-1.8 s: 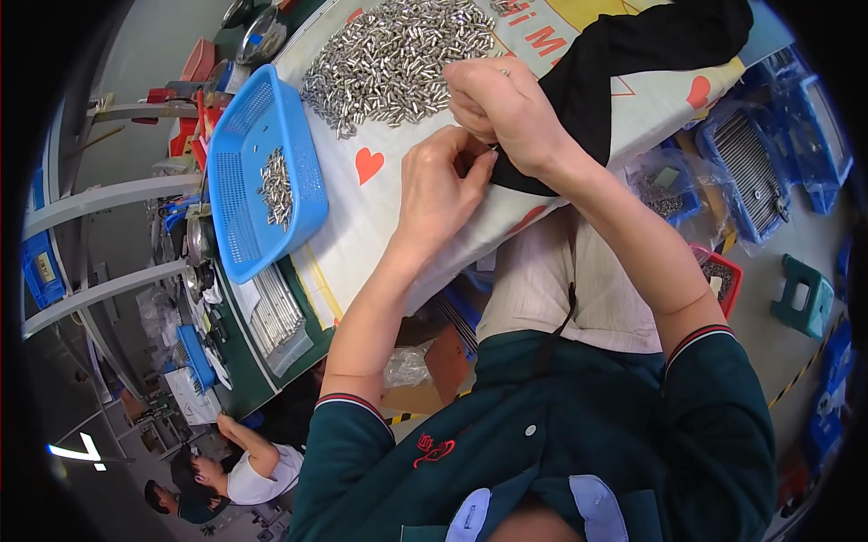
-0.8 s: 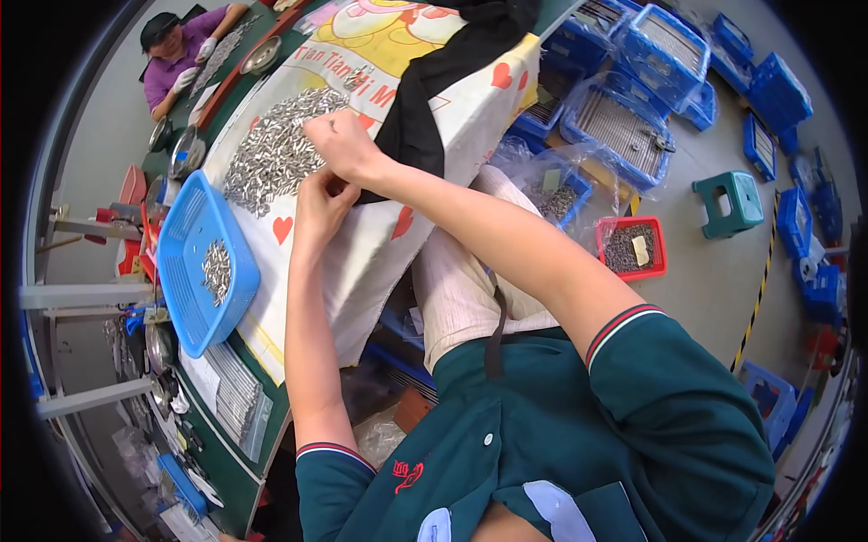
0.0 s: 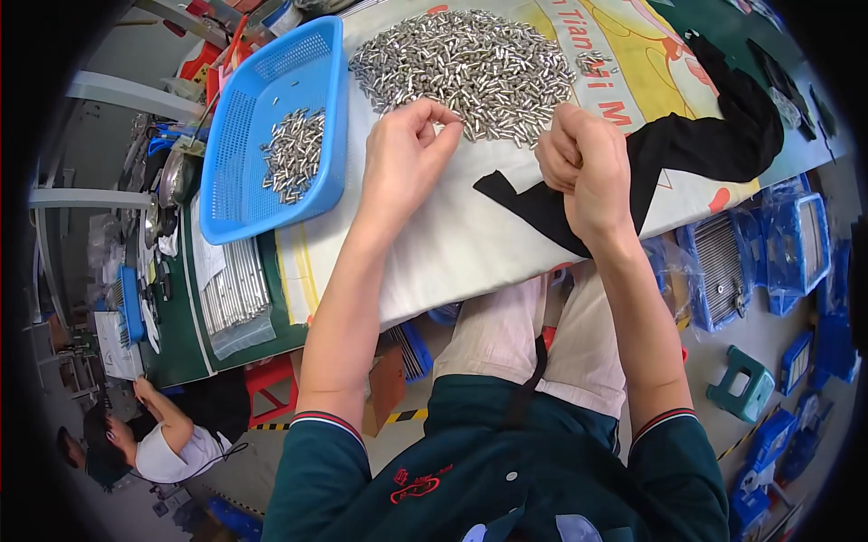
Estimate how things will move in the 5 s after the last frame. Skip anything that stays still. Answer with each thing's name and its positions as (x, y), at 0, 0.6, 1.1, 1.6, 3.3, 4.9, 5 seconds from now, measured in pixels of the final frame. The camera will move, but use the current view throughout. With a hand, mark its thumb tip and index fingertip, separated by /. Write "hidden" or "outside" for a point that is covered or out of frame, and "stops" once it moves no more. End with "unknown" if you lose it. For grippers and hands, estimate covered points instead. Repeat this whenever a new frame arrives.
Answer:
small silver metal pin: hidden hidden (477, 156) (492, 166) (530, 200) hidden hidden
left hand: (457, 127)/(453, 129) (452, 145)/(445, 142) (461, 162)/(456, 156) (481, 175)/(476, 170) (516, 205)/(508, 200) (477, 144)/(470, 150) (475, 160)/(467, 154)
right hand: (562, 111)/(581, 157) (593, 107)/(603, 155) (596, 112)/(608, 154) (598, 109)/(608, 156) (589, 114)/(591, 166) (586, 109)/(596, 158) (585, 110)/(595, 159)

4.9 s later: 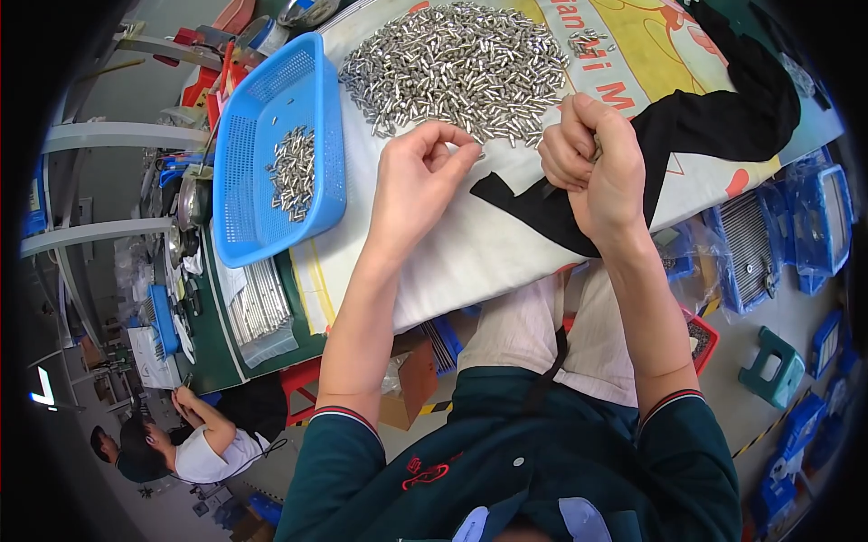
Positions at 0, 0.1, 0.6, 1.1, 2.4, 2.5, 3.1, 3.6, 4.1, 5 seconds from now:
small silver metal pin: hidden hidden hidden hidden hidden hidden (487, 145) (483, 138) (488, 144) (538, 197)
left hand: (472, 146)/(466, 152) (473, 161)/(464, 156) (474, 159)/(473, 156) (474, 144)/(483, 138) (477, 145)/(465, 138) (472, 148)/(464, 142) (474, 155)/(472, 150) (467, 137)/(483, 134) (480, 144)/(493, 142) (525, 204)/(527, 193)

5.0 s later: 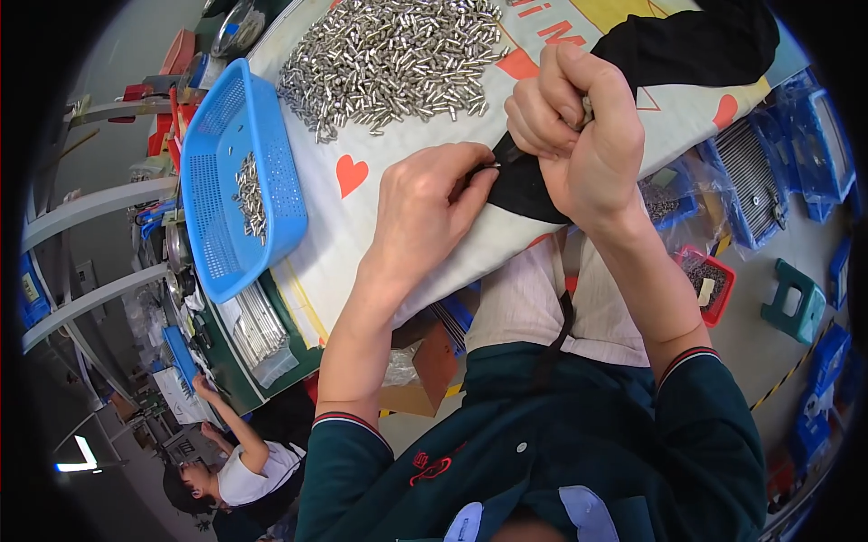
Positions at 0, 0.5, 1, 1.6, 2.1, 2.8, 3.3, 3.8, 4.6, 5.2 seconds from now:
small silver metal pin: (495, 165) (499, 167) (499, 167) (500, 167) (501, 166) (500, 167) (471, 147) (438, 125) hidden hidden
left hand: (481, 175)/(481, 163) (488, 176)/(475, 174) (487, 176)/(474, 174) (488, 174)/(477, 174) (488, 174)/(477, 174) (488, 176)/(477, 175) (491, 175)/(487, 165) (427, 125)/(443, 115) (418, 128)/(418, 120) (410, 123)/(408, 127)

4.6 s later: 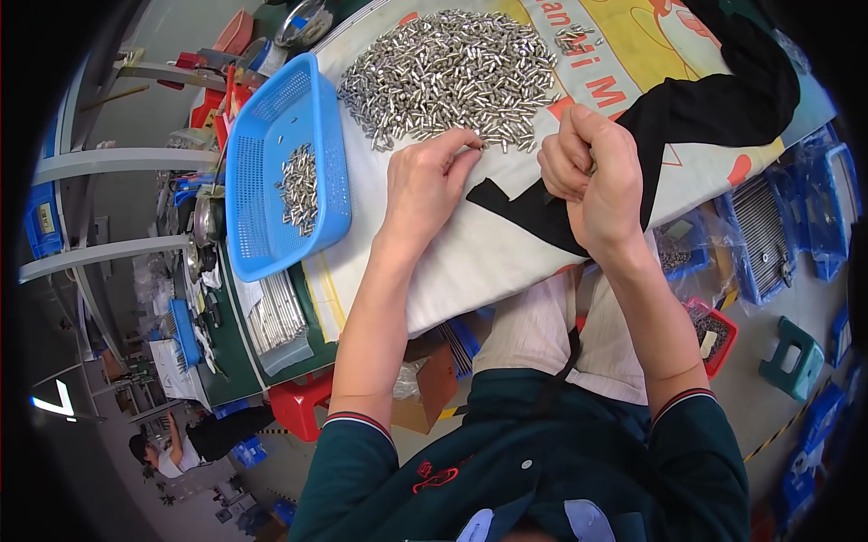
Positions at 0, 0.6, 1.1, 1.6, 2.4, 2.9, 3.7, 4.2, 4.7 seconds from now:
small silver metal pin: hidden hidden hidden hidden (493, 160) (536, 200) (537, 200) (534, 201) hidden
left hand: (469, 155)/(470, 147) (465, 149)/(462, 152) (455, 141)/(469, 127) (420, 123)/(448, 135) (482, 171)/(474, 167) (521, 209)/(514, 206) stops

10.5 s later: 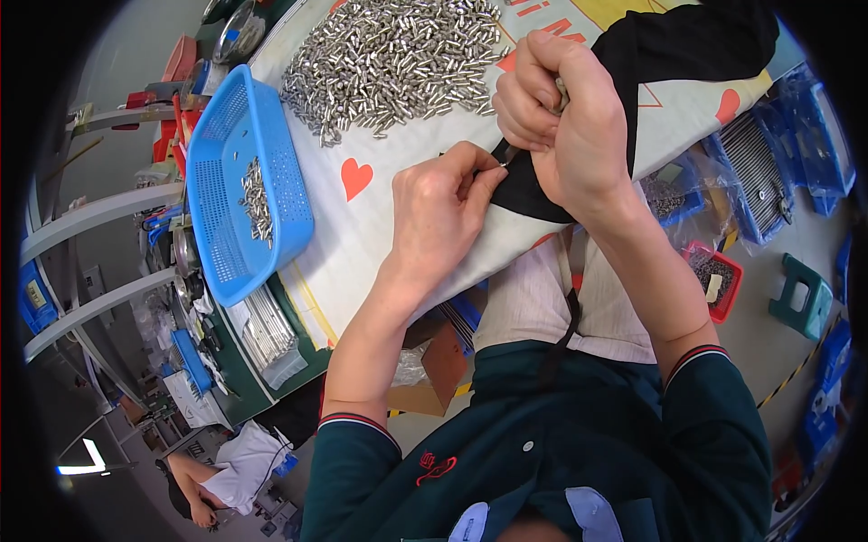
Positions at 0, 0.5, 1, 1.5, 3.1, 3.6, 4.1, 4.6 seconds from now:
small silver metal pin: (503, 165) (502, 165) (503, 164) (505, 165) (437, 132) (418, 126) hidden hidden
left hand: (491, 174)/(480, 174) (491, 174)/(481, 174) (492, 173)/(480, 175) (492, 171)/(485, 169) (423, 133)/(428, 135) (395, 117)/(426, 109) (229, 154)/(221, 148) (393, 136)/(381, 136)

